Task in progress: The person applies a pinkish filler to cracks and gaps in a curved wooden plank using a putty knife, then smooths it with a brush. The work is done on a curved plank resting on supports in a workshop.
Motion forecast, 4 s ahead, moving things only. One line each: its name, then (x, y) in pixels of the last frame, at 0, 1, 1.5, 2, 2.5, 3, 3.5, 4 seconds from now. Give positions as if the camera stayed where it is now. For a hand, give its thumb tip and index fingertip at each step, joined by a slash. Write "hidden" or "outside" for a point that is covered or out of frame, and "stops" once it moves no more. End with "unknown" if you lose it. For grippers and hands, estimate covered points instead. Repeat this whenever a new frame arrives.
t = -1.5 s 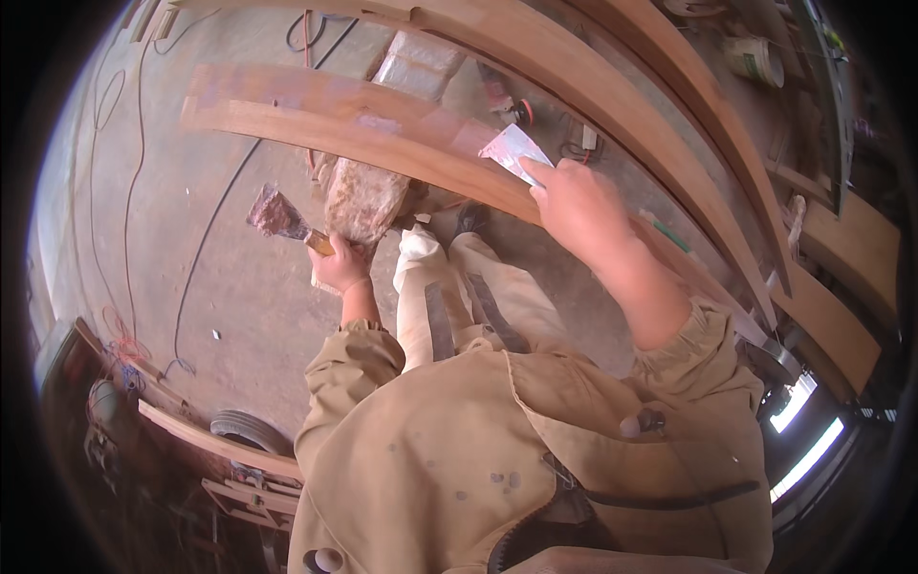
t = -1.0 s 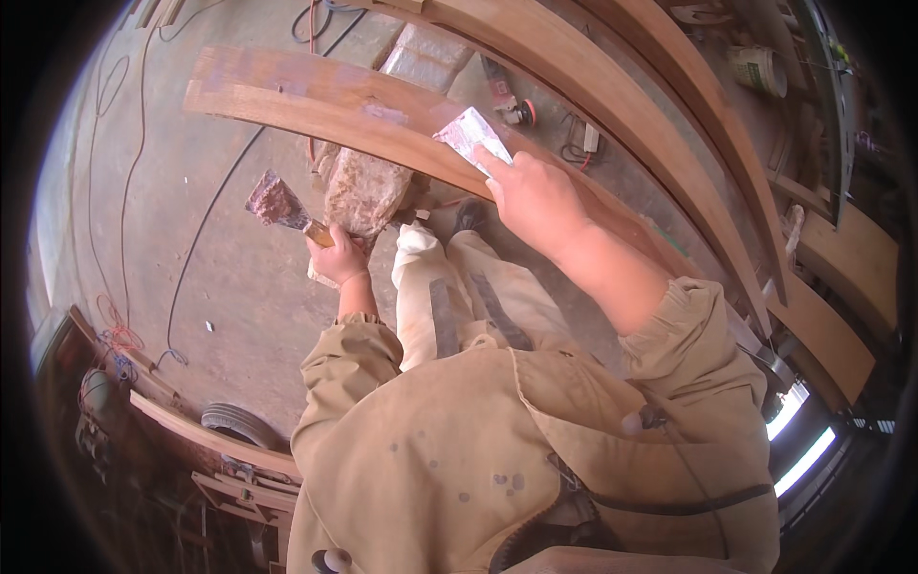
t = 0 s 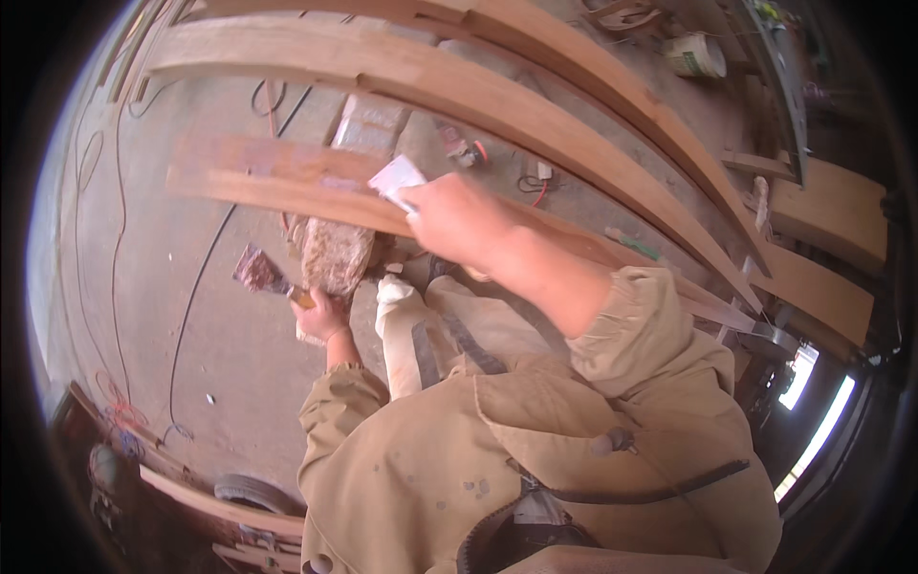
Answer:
narrow putty knife with wooden handle: (417, 204) (526, 301) (476, 243) (475, 246) (489, 303) (536, 294) (525, 285) (509, 282)
wide scraper loaded with pink filler: (277, 283) (268, 290) (268, 294) (270, 292) (270, 294) (264, 295) (262, 295) (265, 283)
left hand: (309, 289)/(304, 290) (303, 291)/(298, 296) (303, 298)/(301, 299) (306, 296)/(302, 296) (306, 296)/(299, 295) (302, 297)/(295, 298) (298, 297)/(287, 299) (302, 291)/(292, 291)
right hand: (417, 216)/(408, 210) (524, 296)/(509, 281) (480, 265)/(469, 232) (475, 266)/(469, 244) (492, 315)/(479, 291) (529, 304)/(532, 273) (516, 290)/(526, 261) (499, 295)/(513, 263)

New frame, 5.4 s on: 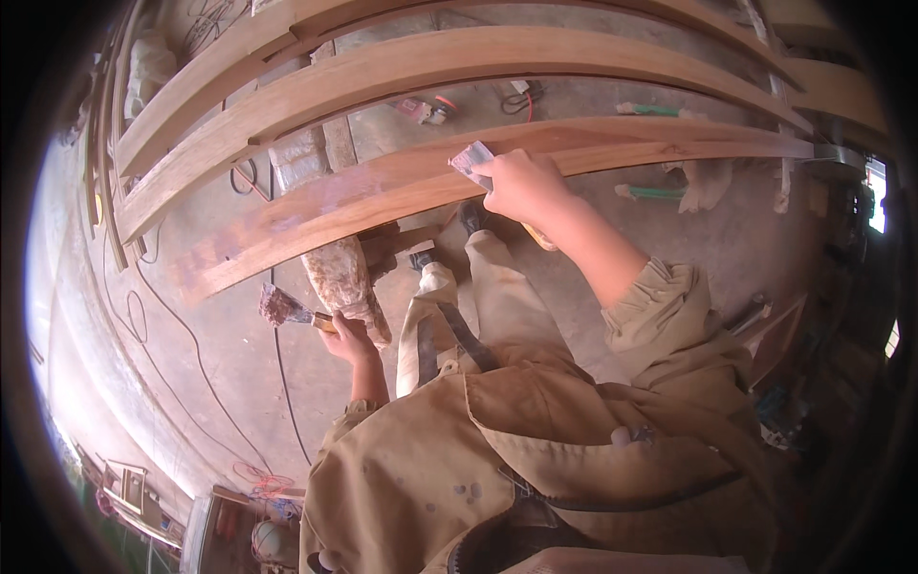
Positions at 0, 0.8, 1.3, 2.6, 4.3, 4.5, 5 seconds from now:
narrow putty knife with wooden handle: (492, 181) (532, 140) (504, 133) (550, 104) (542, 149) (536, 145) (552, 131)
wide scraper loaded with pink filler: (297, 313) (359, 149) (354, 152) (369, 140) stops
left hand: (334, 311)/(334, 314) (403, 160)/(388, 165) (402, 155)/(388, 163) (411, 150)/(387, 152) stops
right hand: (502, 193)/(500, 184) (535, 149)/(522, 119) (511, 146)/(489, 129) (555, 114)/(530, 105) (546, 163)/(522, 153) (543, 158)/(521, 149) (561, 143)/(535, 133)

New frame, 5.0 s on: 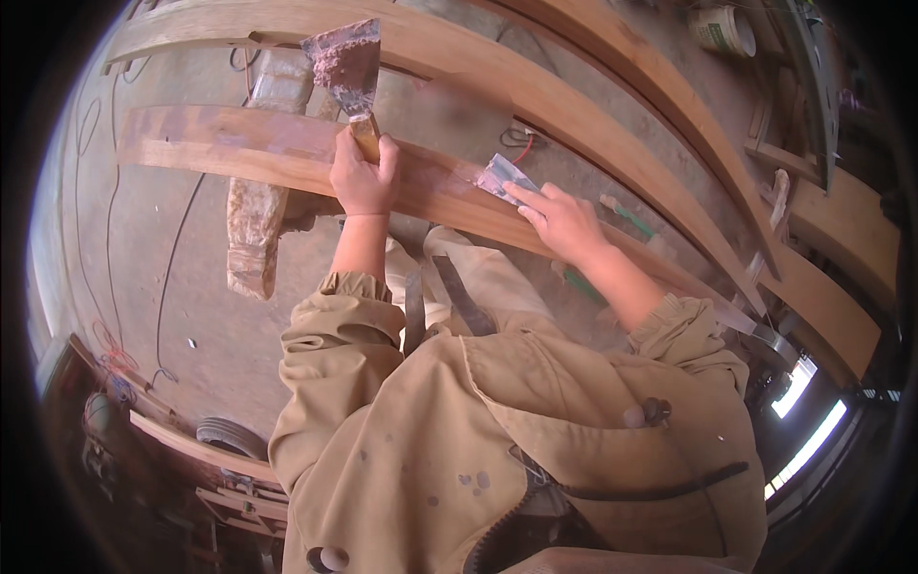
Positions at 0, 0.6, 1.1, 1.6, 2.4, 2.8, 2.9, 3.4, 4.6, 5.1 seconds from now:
narrow putty knife with wooden handle: (526, 197) (538, 193) (563, 204) (564, 249) (578, 217) (586, 214) (606, 229) (564, 228) (570, 240) (580, 237)
wide scraper loaded with pink filler: (354, 99) (352, 97) (349, 97) (335, 97) (339, 93) (342, 88) (340, 90) (330, 91) stops
left hand: (386, 135)/(366, 125) (383, 134)/(364, 126) (382, 129)/(360, 126) (373, 133)/(348, 126) (373, 127)/(352, 131) (376, 126)/(355, 124) (376, 126)/(354, 124) (364, 125)/(343, 121) stops
right hand: (528, 213)/(510, 189) (544, 194)/(526, 183) (550, 211)/(545, 188) (553, 255)/(564, 221) (572, 224)/(564, 200) (587, 218)/(573, 208) (602, 231)/(590, 215) (561, 240)/(555, 216) (565, 249)/(558, 223) (577, 245)/(567, 228)

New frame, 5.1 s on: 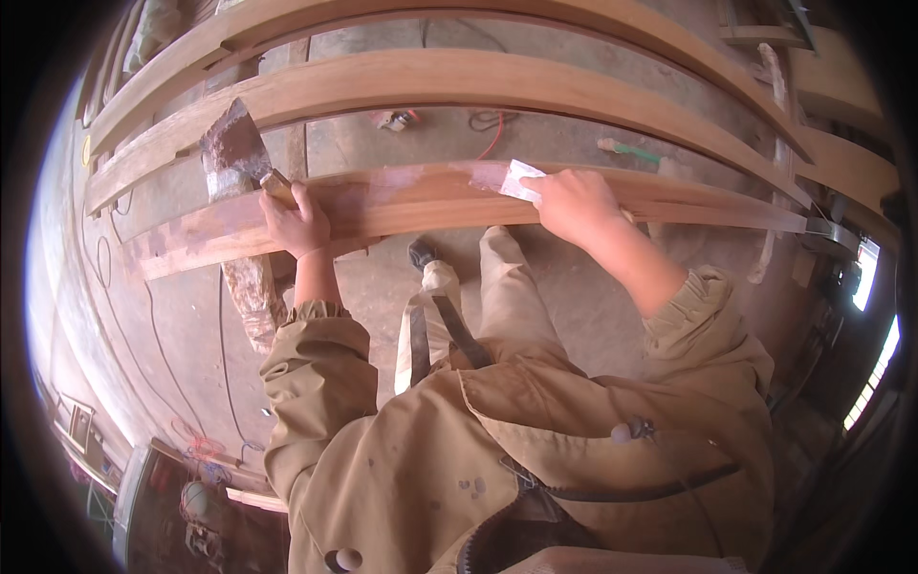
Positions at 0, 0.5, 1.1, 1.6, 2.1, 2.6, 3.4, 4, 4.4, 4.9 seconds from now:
narrow putty knife with wooden handle: (545, 189) (576, 194) (595, 187) (599, 179) (592, 187) (611, 194) (570, 200) (603, 190) (594, 192) (602, 198)
right hand: (544, 199)/(529, 186) (569, 202)/(555, 185) (581, 195)/(568, 170) (596, 186)/(581, 179) (586, 195)/(573, 182) (601, 202)/(593, 187) (568, 209)/(553, 184) (598, 198)/(582, 185) (590, 200)/(573, 180) (586, 205)/(576, 182)

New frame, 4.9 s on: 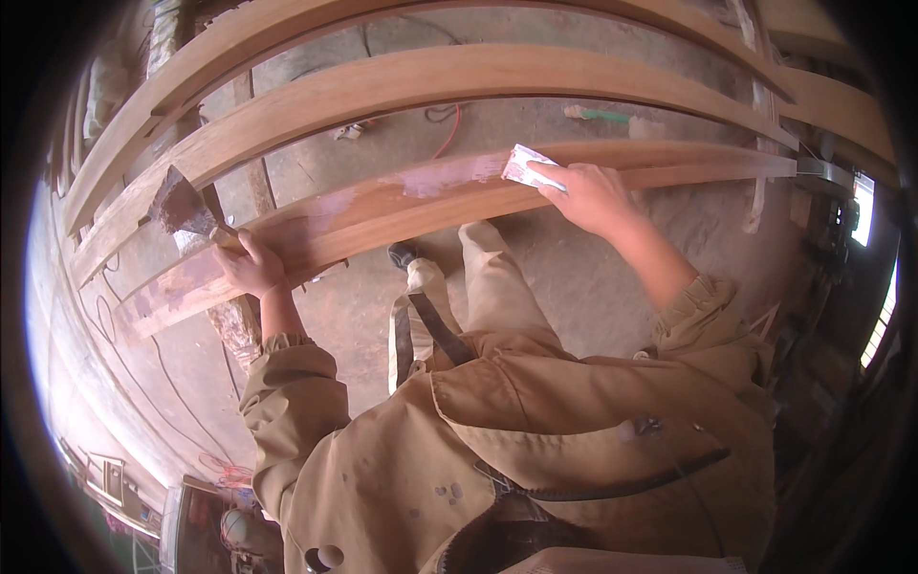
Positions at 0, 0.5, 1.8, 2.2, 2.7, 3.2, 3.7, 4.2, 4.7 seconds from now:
narrow putty knife with wooden handle: (556, 178) (591, 168) (482, 227) (487, 209) (397, 246) (398, 255) (424, 277) (549, 186) (567, 165)
wide scraper loaded with pink filler: (202, 222) (206, 223) (204, 215) (208, 211) (210, 208) (215, 208) (210, 213) (203, 218) (196, 223)
right hand: (540, 189)/(526, 166) (584, 180)/(576, 158) (466, 226)/(477, 192) (467, 213)/(477, 182) (389, 263)/(387, 224) (386, 265)/(387, 231) (413, 289)/(412, 246) (540, 198)/(532, 162) (566, 178)/(545, 156)

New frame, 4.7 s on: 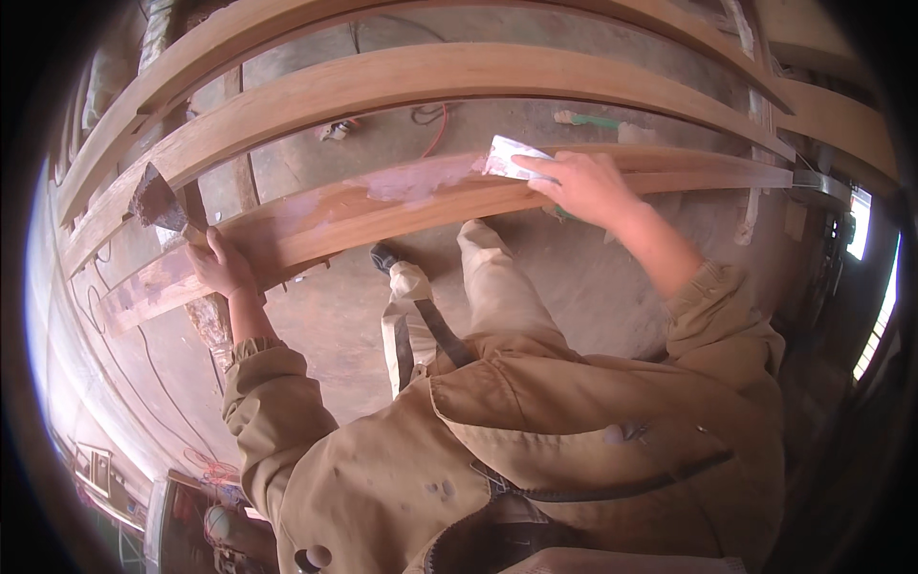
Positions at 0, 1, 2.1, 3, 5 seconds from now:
narrow putty knife with wooden handle: (541, 168) (519, 152) (516, 149) (625, 267) (592, 244)
wide scraper loaded with pink filler: (175, 220) (324, 157) (326, 165) (264, 175) (304, 180)
left hand: (210, 227)/(204, 237) (371, 177)/(352, 180) (366, 182)/(346, 186) (307, 192)/(286, 206) (354, 202)/(354, 209)
right hand: (539, 181)/(518, 159) (527, 162)/(504, 153) (513, 160)/(507, 162) (621, 255)/(617, 249) (579, 244)/(583, 247)

